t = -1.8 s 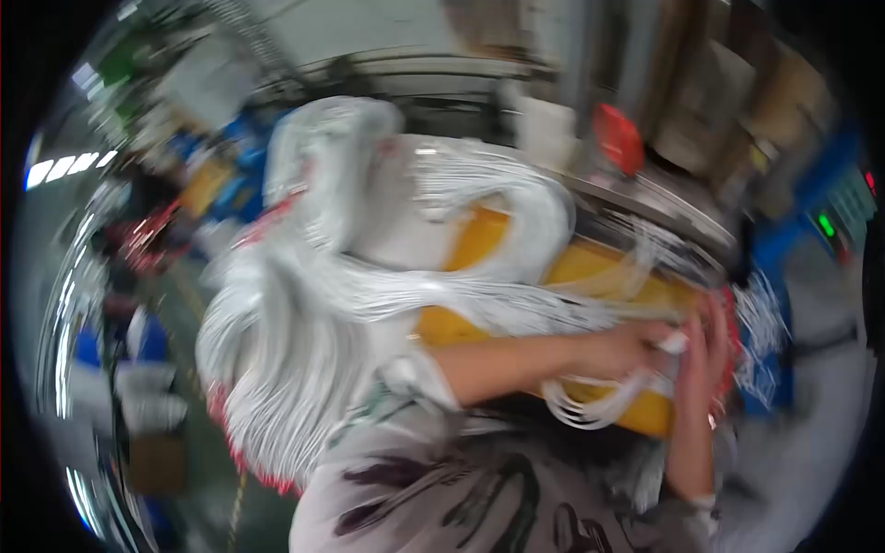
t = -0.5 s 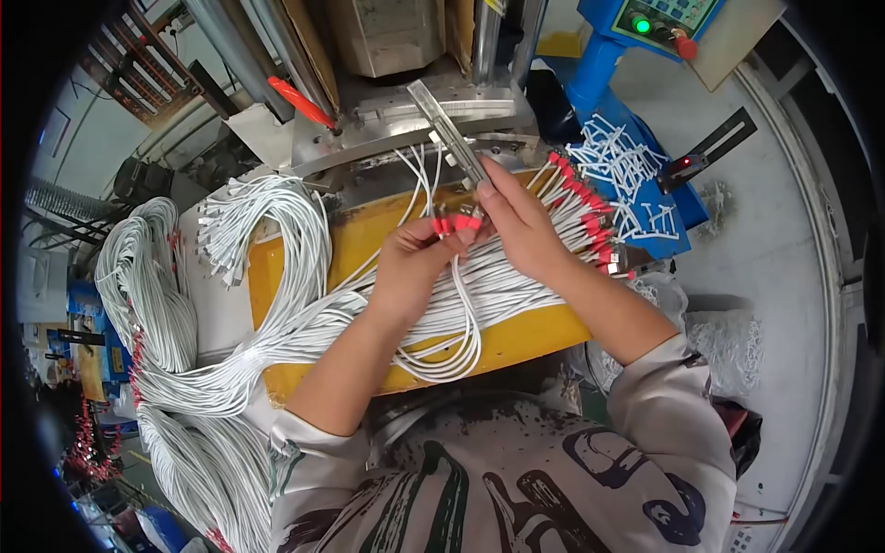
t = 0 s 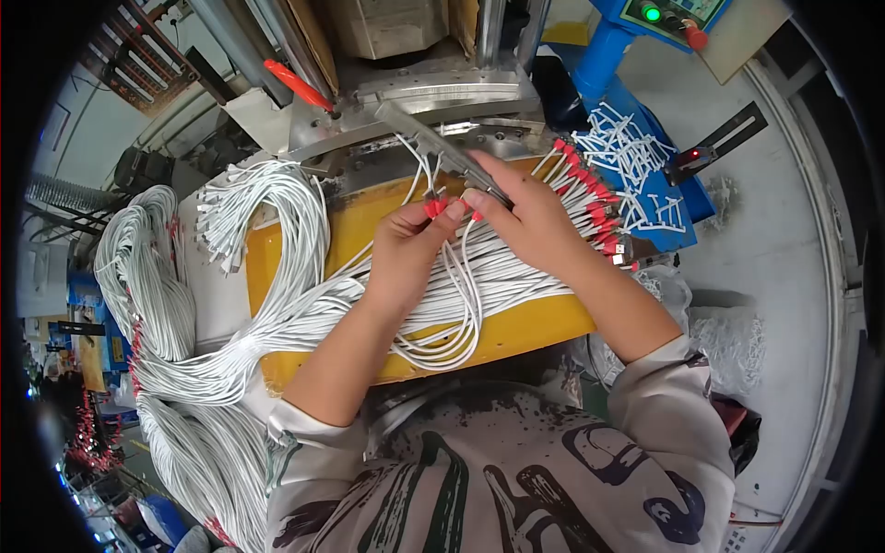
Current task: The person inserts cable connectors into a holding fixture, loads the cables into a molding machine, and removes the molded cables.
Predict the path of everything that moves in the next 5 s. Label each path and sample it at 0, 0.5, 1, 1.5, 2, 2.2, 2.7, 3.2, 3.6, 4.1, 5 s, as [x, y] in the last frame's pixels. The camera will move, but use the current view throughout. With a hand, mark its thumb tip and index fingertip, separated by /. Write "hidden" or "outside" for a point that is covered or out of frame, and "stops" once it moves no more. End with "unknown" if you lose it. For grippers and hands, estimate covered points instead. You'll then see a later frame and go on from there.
metal fixture bar: [442, 152] [458, 152] [437, 170] [455, 166] [457, 170] [470, 187] [515, 216] [515, 216] [515, 216] [515, 216] hidden
bunch of four white cables: [422, 169] [422, 169] [422, 169] [422, 169] [422, 169] [422, 169] [411, 158] [410, 150] [388, 255] [268, 213] hidden
bunch of four white cables: [456, 256] [458, 252] [446, 251] [446, 260] [463, 265] [474, 261] [485, 270] [485, 270] [485, 270] [485, 270] [438, 110]
white plastic runner: hidden hidden hidden hidden hidden hidden hidden hidden [426, 173] [593, 169] hidden
left hand: [454, 208]/[464, 210] [446, 202]/[459, 208] [446, 205]/[454, 206] [420, 178]/[445, 199] [424, 188]/[439, 202] [440, 193]/[456, 209] [421, 184]/[427, 193] [416, 148]/[432, 145] [376, 278]/[400, 277] [302, 226]/[307, 234] [477, 127]/[468, 131]
right hand: [476, 192]/[478, 150] [476, 197]/[476, 165] [473, 209]/[468, 173] [481, 200]/[478, 171] [486, 207]/[477, 176] [502, 221]/[498, 194] [503, 154]/[511, 151] [469, 73]/[470, 81] [465, 153]/[486, 140] [578, 184]/[590, 170] [462, 69]/[466, 56]

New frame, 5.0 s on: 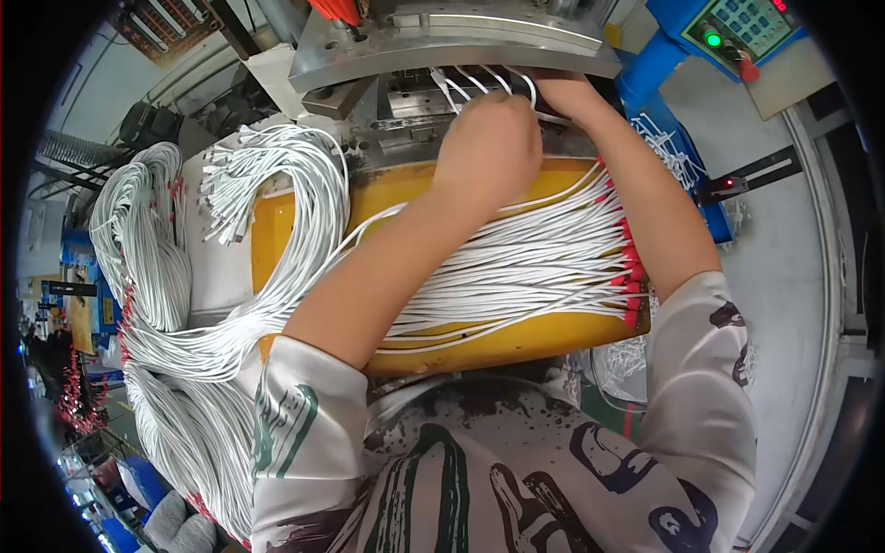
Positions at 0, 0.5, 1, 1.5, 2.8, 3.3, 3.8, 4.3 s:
bunch of four white cables: [484, 94] [468, 104] [457, 134] [463, 143] [465, 138] [465, 138] [465, 138] [468, 155]
left hand: [529, 120]/[517, 122] [497, 98]/[483, 109] [494, 104]/[473, 101] [460, 92]/[429, 86] [357, 357]/[344, 317] [366, 352]/[342, 312] [515, 231]/[517, 224] [497, 248]/[485, 239]
right hand: [512, 56]/[516, 43] [491, 51]/[492, 31] [563, 208]/[583, 205] [453, 69]/[459, 39] [593, 329]/[571, 303] [595, 330]/[575, 305] [578, 337]/[581, 319] [569, 322]/[573, 314]

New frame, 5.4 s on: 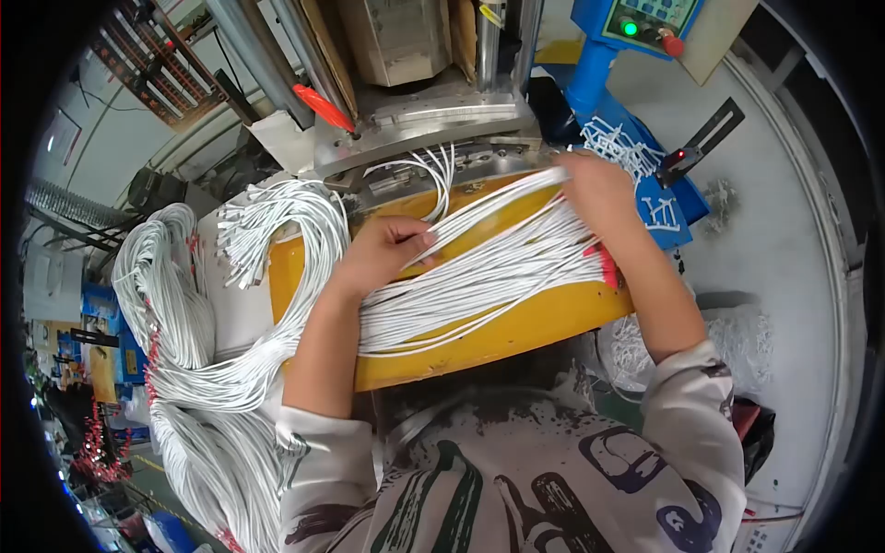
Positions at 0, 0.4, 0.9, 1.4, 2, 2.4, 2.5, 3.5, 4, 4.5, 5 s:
metal fixture bar: hidden hidden hidden [450, 158] [501, 197] [446, 151] [452, 157] [466, 185] [467, 195] [499, 204] [520, 218]
bunch of four white cables: [505, 196] [506, 198] [498, 233] [468, 255] [461, 253] [472, 253] [473, 255] [480, 260] [478, 261] [499, 271] [499, 268]
left hand: [435, 242]/[435, 249] [438, 254]/[439, 255] [399, 253]/[420, 240] [475, 222]/[480, 222] [468, 222]/[473, 220] [475, 224]/[483, 223] [479, 222]/[486, 221] [465, 210]/[475, 213] [444, 211]/[454, 210] [428, 190]/[435, 189] [429, 139]/[440, 141]
right hand: [562, 189]/[561, 163] [519, 229]/[533, 208] [520, 209]/[505, 201] [468, 164]/[472, 144] [535, 205]/[539, 202] [493, 187]/[481, 170] [489, 196]/[479, 172] [496, 215]/[497, 187] [495, 222]/[496, 193] [518, 236]/[518, 214] [466, 88]/[467, 79]

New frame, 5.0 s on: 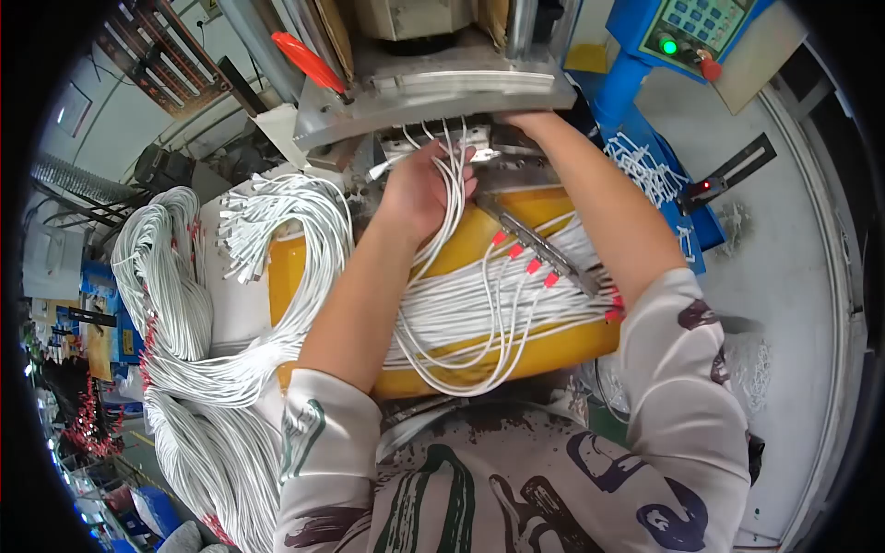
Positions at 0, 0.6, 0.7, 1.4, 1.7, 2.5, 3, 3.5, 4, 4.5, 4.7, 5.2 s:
metal fixture bar: hidden [451, 163] [446, 172] [417, 188] stops
bunch of four white cables: [449, 166] [439, 266] [411, 307] hidden hidden hidden hidden hidden hidden hidden hidden hidden
bunch of four white cables: [509, 297] [509, 297] [509, 297] [515, 285] [468, 137] [452, 164] [457, 175] stops
bunch of four white cables: hidden hidden hidden hidden hidden hidden hidden hidden hidden hidden [487, 238] [518, 225]
left hand: [444, 145]/[456, 148] [441, 286]/[463, 285] [401, 307]/[430, 308] [513, 316]/[511, 304] [513, 158]/[504, 169] [454, 157]/[419, 140] [430, 395]/[415, 347] [370, 391]/[335, 350] [395, 403]/[367, 354] [451, 330]/[448, 297] [439, 292]/[433, 265] [420, 251]/[420, 245]
right hand: [488, 90]/[489, 80] [492, 158]/[503, 151] [492, 177]/[503, 161] [574, 257]/[580, 241] [489, 102]/[493, 90] [464, 109]/[476, 93] [532, 388]/[516, 365] [561, 358]/[553, 333] [561, 371]/[551, 343] [568, 294]/[582, 304] [540, 274]/[541, 235] [596, 223]/[583, 187]

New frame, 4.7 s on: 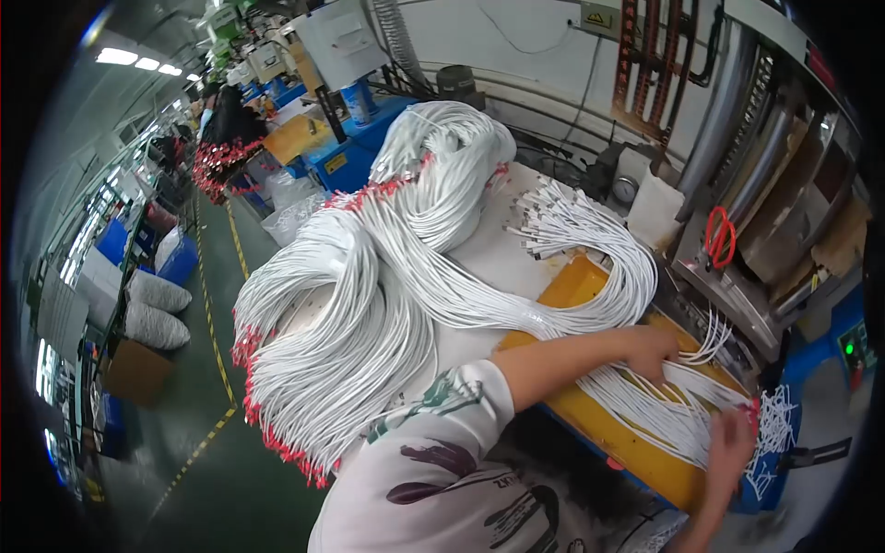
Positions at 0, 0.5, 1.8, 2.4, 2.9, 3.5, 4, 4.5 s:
metal fixture bar: [739, 332] [739, 332] [738, 347] [754, 339] [747, 349] [726, 357] [721, 363] [721, 367]
bunch of four white cables: [705, 384] [719, 393] [665, 397] [684, 402] [681, 403] [679, 407] stops
left hand: [659, 390]/[663, 372] [676, 358]/[674, 355] [705, 382]/[704, 384] [714, 388]/[716, 386] [710, 379]/[712, 382] [715, 369]/[709, 389] [711, 357]/[707, 377] [710, 356]/[708, 371]
right hand: [708, 429]/[725, 408] [747, 426]/[758, 399] [728, 368]/[732, 355] [747, 379]/[740, 363] [729, 377]/[734, 359] [713, 391]/[729, 373] [712, 398]/[726, 377] [713, 400]/[721, 383]

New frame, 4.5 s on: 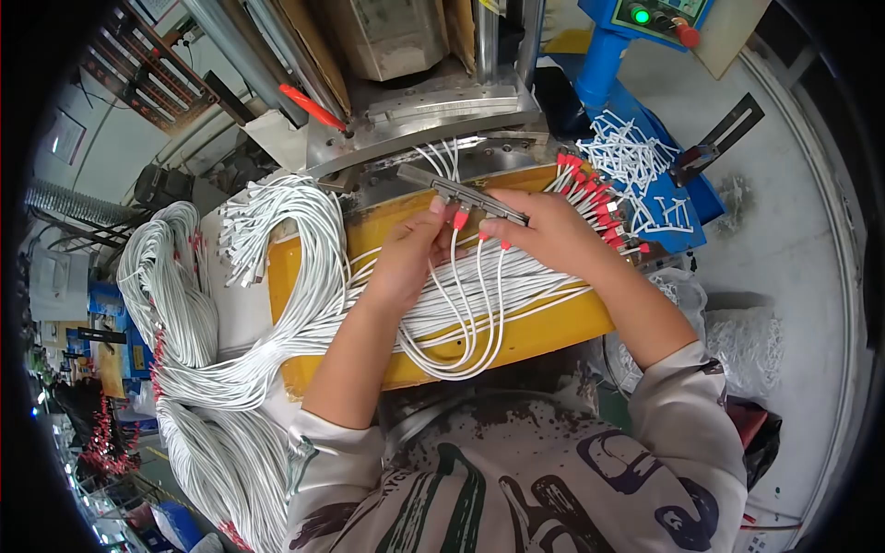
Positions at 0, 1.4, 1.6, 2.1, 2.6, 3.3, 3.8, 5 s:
metal fixture bar: [463, 195] [520, 226] [520, 226] [520, 226] [520, 226] [505, 192] hidden hidden
metal fixture bar: hidden hidden hidden [442, 154] [426, 160] stops
bunch of four white cables: [442, 158] [430, 166] [429, 161] [428, 229] [345, 277] hidden hidden hidden
bunch of four white cables: [467, 274] [494, 282] [494, 282] [494, 282] [494, 282] [509, 243] [420, 131] [437, 158]
left hand: [436, 201]/[462, 208] [422, 146]/[424, 144] [424, 133]/[432, 131] [435, 239]/[450, 236] [328, 314]/[345, 299] [522, 284]/[517, 271] [456, 134]/[444, 150] [376, 381]/[374, 343]
right hand: [490, 235]/[489, 203] [483, 121]/[488, 110] [467, 73]/[464, 65] [466, 150]/[485, 144] [466, 164]/[481, 155] [552, 205]/[556, 196] [451, 85]/[453, 67] [578, 328]/[560, 303]

